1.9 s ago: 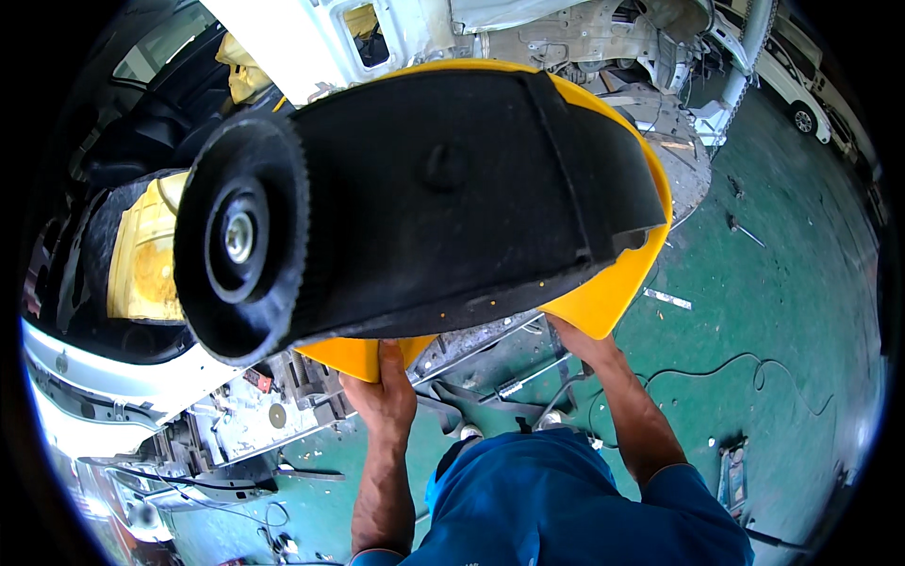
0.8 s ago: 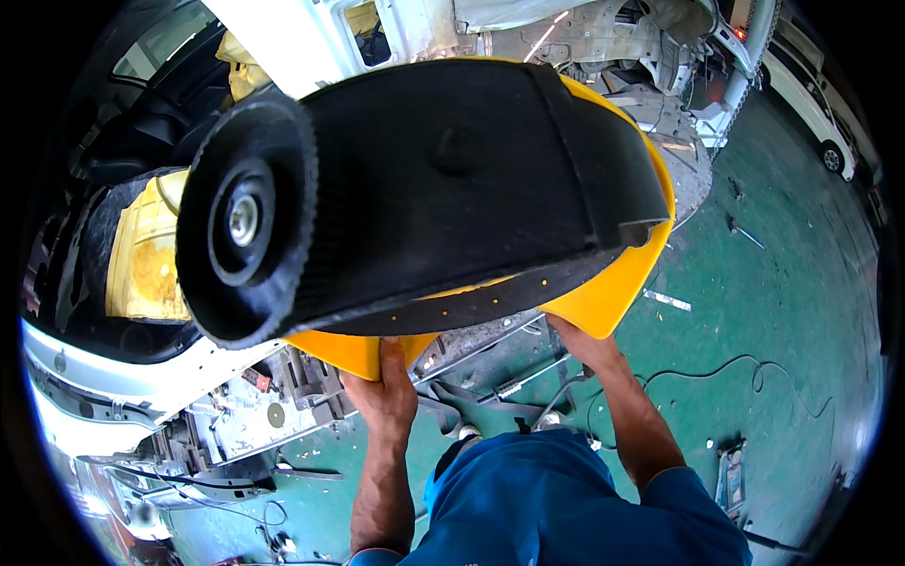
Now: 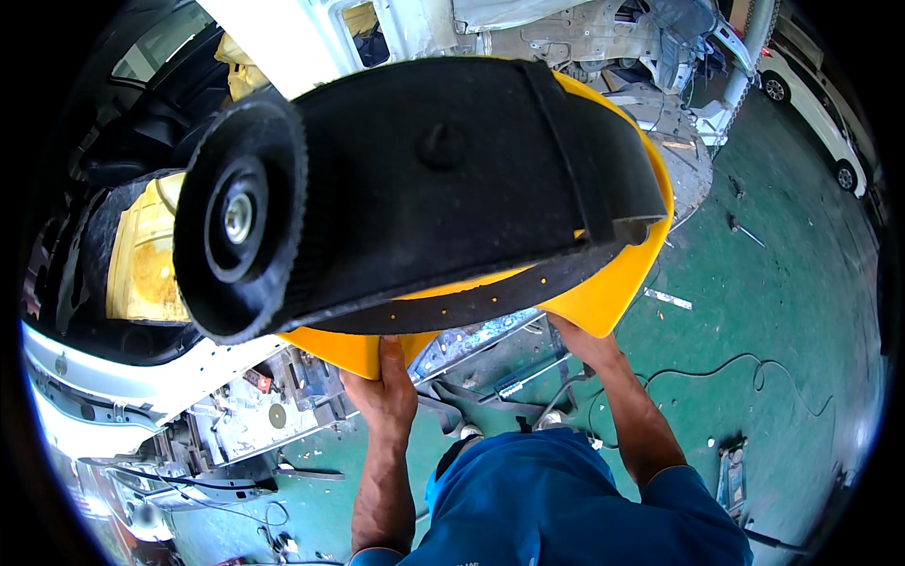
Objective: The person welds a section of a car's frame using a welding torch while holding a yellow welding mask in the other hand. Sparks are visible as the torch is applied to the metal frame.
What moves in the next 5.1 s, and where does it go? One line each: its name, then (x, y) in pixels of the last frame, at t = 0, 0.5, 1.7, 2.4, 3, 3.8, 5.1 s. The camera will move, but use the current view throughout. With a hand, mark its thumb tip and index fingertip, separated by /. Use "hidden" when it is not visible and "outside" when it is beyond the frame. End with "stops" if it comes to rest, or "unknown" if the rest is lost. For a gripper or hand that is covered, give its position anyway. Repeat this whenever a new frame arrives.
yellow welding mask: (431, 215) (431, 216) (295, 336) (368, 273) (433, 222) (425, 214) (312, 308)
left hand: (392, 332)/(383, 320) (391, 331)/(383, 322) (313, 408)/(308, 400) (363, 368)/(353, 358) (399, 339)/(391, 326) (397, 336)/(389, 325) (328, 386)/(323, 379)
right hand: (551, 308)/(552, 296) (551, 310)/(555, 296) (558, 318)/(574, 294) (546, 305)/(563, 281) (544, 310)/(552, 280) (548, 310)/(563, 283) (548, 307)/(566, 285)

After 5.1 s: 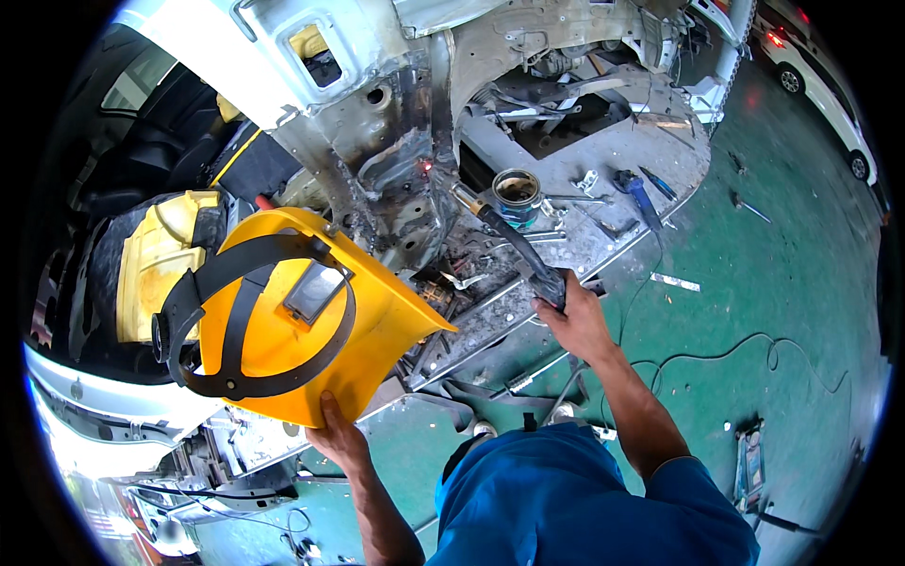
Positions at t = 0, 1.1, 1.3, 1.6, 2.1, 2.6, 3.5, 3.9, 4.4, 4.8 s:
yellow welding mask: (304, 320) (391, 224) (395, 224) (384, 228) (308, 371) (355, 433) (356, 295) (395, 229) (401, 213) (396, 219)
welding torch: (518, 242) hidden hidden hidden (552, 273) (533, 284) (510, 236) (527, 266) (548, 304) (546, 306)
left hand: (323, 394)/(320, 387) (372, 344)/(363, 333) (375, 341)/(366, 331) (369, 346)/(361, 336) (339, 436)/(333, 428) (389, 486)/(381, 477) (358, 384)/(352, 374) (373, 341)/(368, 332) stops
right hand: (536, 303)/(554, 279) (534, 303)/(546, 273) (532, 303)/(543, 273) (538, 304)/(551, 274) (578, 332)/(591, 306) (572, 335)/(580, 308) (530, 303)/(546, 281) stops

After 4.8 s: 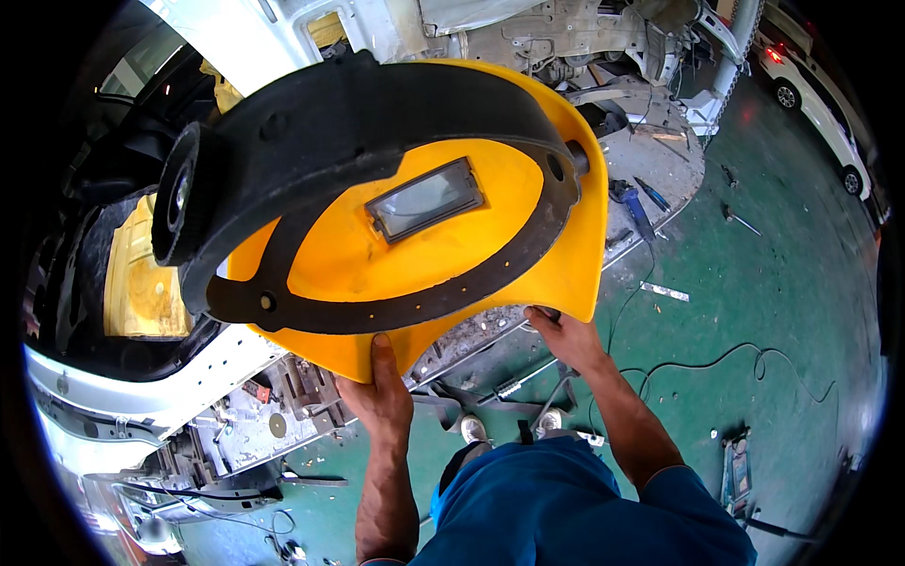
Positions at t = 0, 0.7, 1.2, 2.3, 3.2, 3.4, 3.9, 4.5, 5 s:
yellow welding mask: (403, 219) (408, 218) (405, 219) (404, 217) (393, 225) (312, 291) (290, 349) (344, 281) (396, 218)
welding torch: (547, 313) (550, 313) (554, 313) (555, 312) (535, 268) (531, 258) (518, 251) (517, 245) hidden
left hand: (378, 337)/(373, 329) (383, 335)/(379, 330) (381, 335)/(377, 331) (381, 334)/(379, 331) (372, 342)/(368, 335) (338, 380)/(330, 368) (323, 419)/(317, 409) (349, 376)/(344, 368) (383, 342)/(371, 330)
right hand: (530, 312)/(542, 288) (531, 310)/(540, 288) (534, 312)/(545, 290) (535, 311)/(549, 293) (539, 312)/(553, 290) (550, 323)/(563, 301) (541, 314)/(554, 291) (534, 306)/(551, 285) (533, 309)/(548, 278)

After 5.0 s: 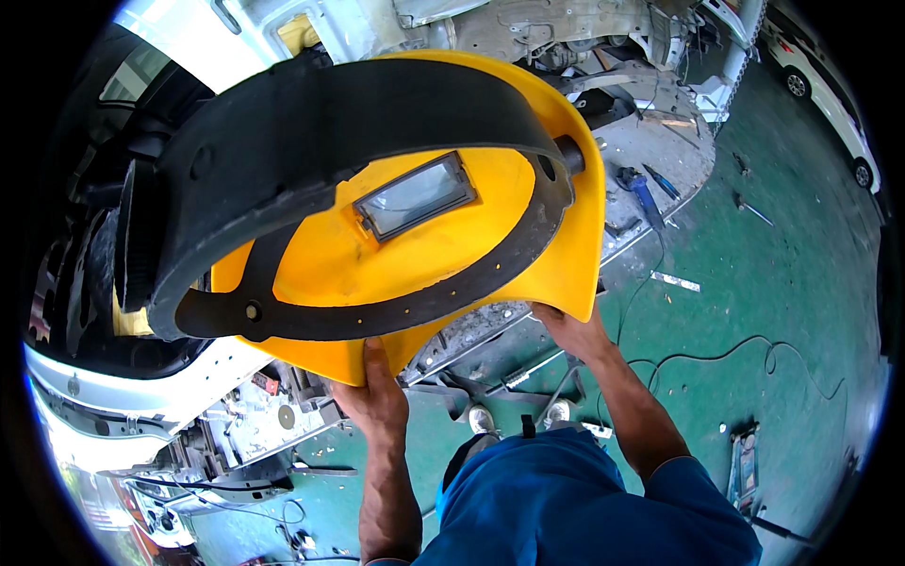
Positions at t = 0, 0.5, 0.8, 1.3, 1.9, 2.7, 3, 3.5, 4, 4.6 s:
yellow welding mask: (385, 215) (383, 214) (387, 212) (389, 213) (376, 223) (360, 235) (290, 346) (325, 408) (286, 376) (319, 395)
welding torch: hidden hidden hidden hidden hidden (556, 282) (547, 266) (528, 314) (491, 340) (540, 334)
right hand: (532, 303)/(548, 272) (531, 303)/(547, 273) (534, 304)/(548, 274) (530, 302)/(544, 278) (533, 304)/(546, 277) (548, 308)/(562, 284) (572, 327)/(587, 304) (572, 360)/(580, 331) (544, 376)/(549, 347) (594, 355)/(592, 326)

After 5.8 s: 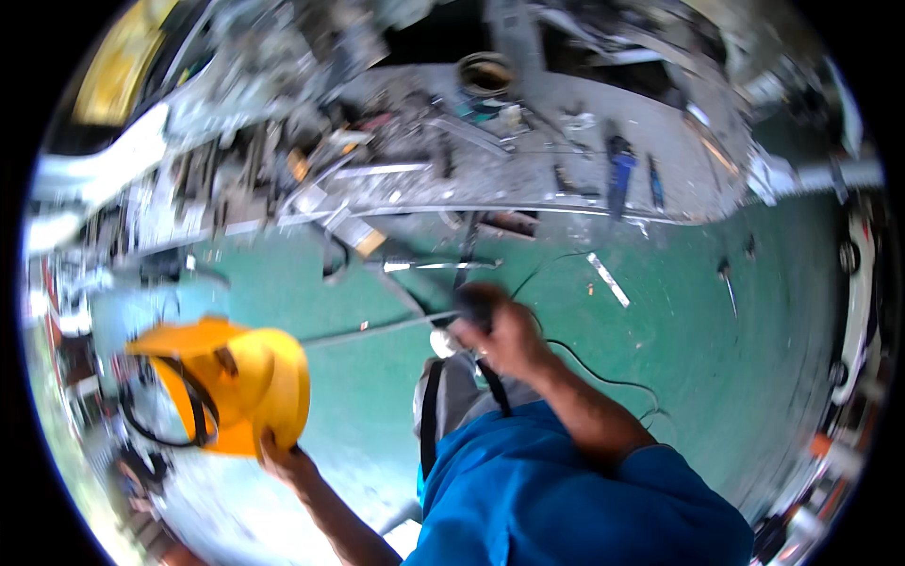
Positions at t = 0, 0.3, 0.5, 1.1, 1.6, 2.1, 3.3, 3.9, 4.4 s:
yellow welding mask: (226, 385) (256, 428) (295, 478) (289, 471) (241, 408) (233, 409) (262, 258) (263, 239) (264, 224)
welding torch: (403, 262) (501, 168) (479, 154) (411, 188) (339, 289) (439, 99) (431, 37) (411, 34) (404, 34)
left hand: (278, 431)/(268, 426) (301, 463)/(296, 459) (339, 499)/(334, 492) (340, 491)/(334, 486) (298, 446)/(290, 436) (286, 450)/(283, 436) (303, 332)/(296, 322) (303, 307)/(295, 299) (305, 297)/(297, 292)
right hand: (459, 327)/(465, 295) (502, 255)/(509, 240) (492, 236)/(492, 222) (452, 286)/(453, 257) (416, 337)/(410, 286) (471, 203)/(474, 184) (468, 118)/(471, 107) (447, 109)/(453, 96) (445, 106)/(447, 94)

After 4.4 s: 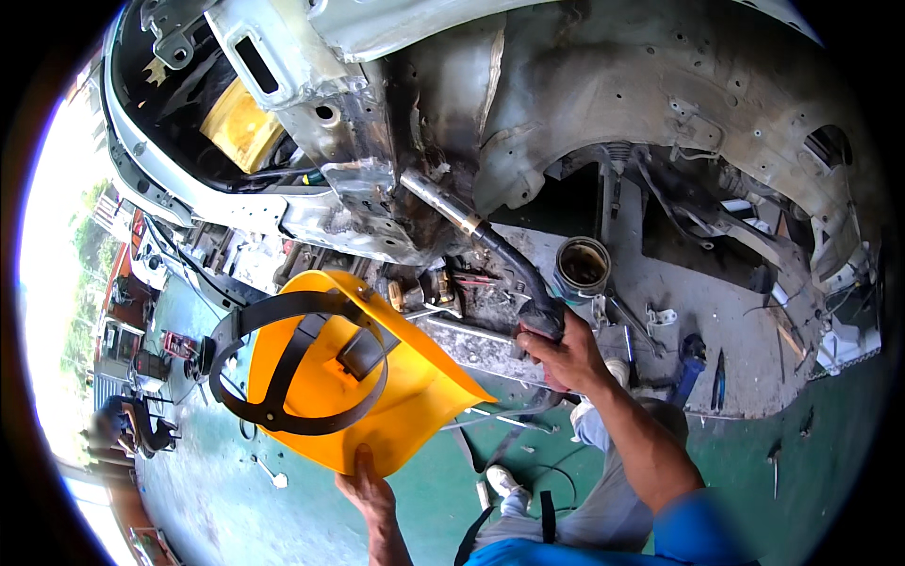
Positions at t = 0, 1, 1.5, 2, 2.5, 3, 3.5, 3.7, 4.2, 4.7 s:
yellow welding mask: (346, 374) (354, 349) (357, 305) (384, 212) (372, 215) (362, 216) (364, 218) (363, 216) (365, 211) (359, 217)
welding torch: (503, 250) (499, 247) (509, 257) (534, 323) stops
left hand: (361, 447)/(357, 435) (362, 433)/(360, 423) (360, 412)/(360, 404) (353, 367)/(353, 356) stops

